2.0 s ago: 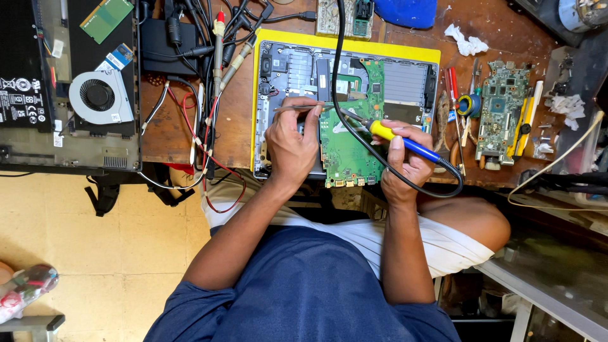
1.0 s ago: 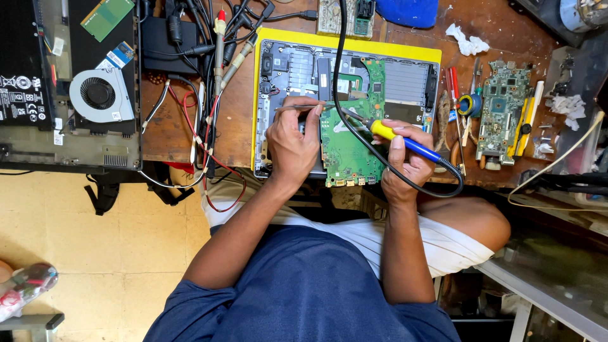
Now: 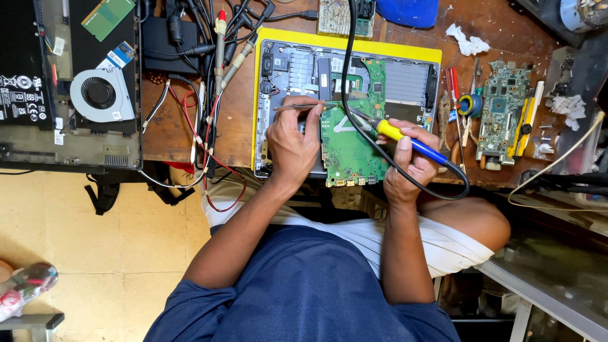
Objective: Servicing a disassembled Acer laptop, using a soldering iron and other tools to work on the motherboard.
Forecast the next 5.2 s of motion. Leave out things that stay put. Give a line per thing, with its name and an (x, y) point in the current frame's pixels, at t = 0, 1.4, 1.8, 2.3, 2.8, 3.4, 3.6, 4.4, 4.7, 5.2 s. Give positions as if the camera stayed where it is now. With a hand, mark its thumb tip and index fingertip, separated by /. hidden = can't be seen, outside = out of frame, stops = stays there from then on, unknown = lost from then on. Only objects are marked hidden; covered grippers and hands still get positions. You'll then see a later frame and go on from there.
blue and yellow soldering iron: (396, 134) outside outside outside outside outside outside hidden hidden hidden
metal tweezers: (304, 106) (278, 83) (283, 88) (289, 93) stops
green laptop motherboard with triangular bracket: (352, 134) (352, 134) (352, 134) (352, 134) (352, 134) (353, 121) (357, 118) (368, 129) stops
left hand: (311, 106)/(312, 104) (288, 94)/(276, 98) (380, 89)/(368, 80) (478, 75)/(459, 87) (391, 70)/(388, 68) (327, 105)/(318, 96) (324, 105)/(320, 90) (333, 95)/(362, 83) (329, 96)/(354, 95) (333, 98)/(359, 88)
right hand: (408, 137)/(404, 133) outside outside outside outside (370, 121)/(390, 106) (378, 115)/(396, 100) (420, 121)/(428, 122) (419, 119)/(429, 118) (423, 119)/(433, 118)

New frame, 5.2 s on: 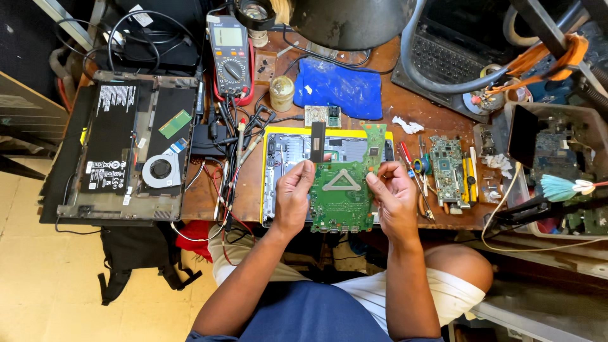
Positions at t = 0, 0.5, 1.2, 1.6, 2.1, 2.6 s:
green laptop motherboard with triangular bracket: (342, 187) (347, 184) (349, 181) (349, 179) (336, 189) (326, 174)
left hand: (308, 164)/(326, 158) (312, 167)/(331, 159) (313, 171)/(324, 165) (314, 171)/(327, 166) (302, 171)/(313, 157) (266, 166)/(306, 152)
right hand: (370, 174)/(377, 174) (373, 174)/(382, 173) (376, 177)/(388, 177) (376, 178)/(389, 178) (363, 175)/(368, 177) (354, 188)/(354, 189)

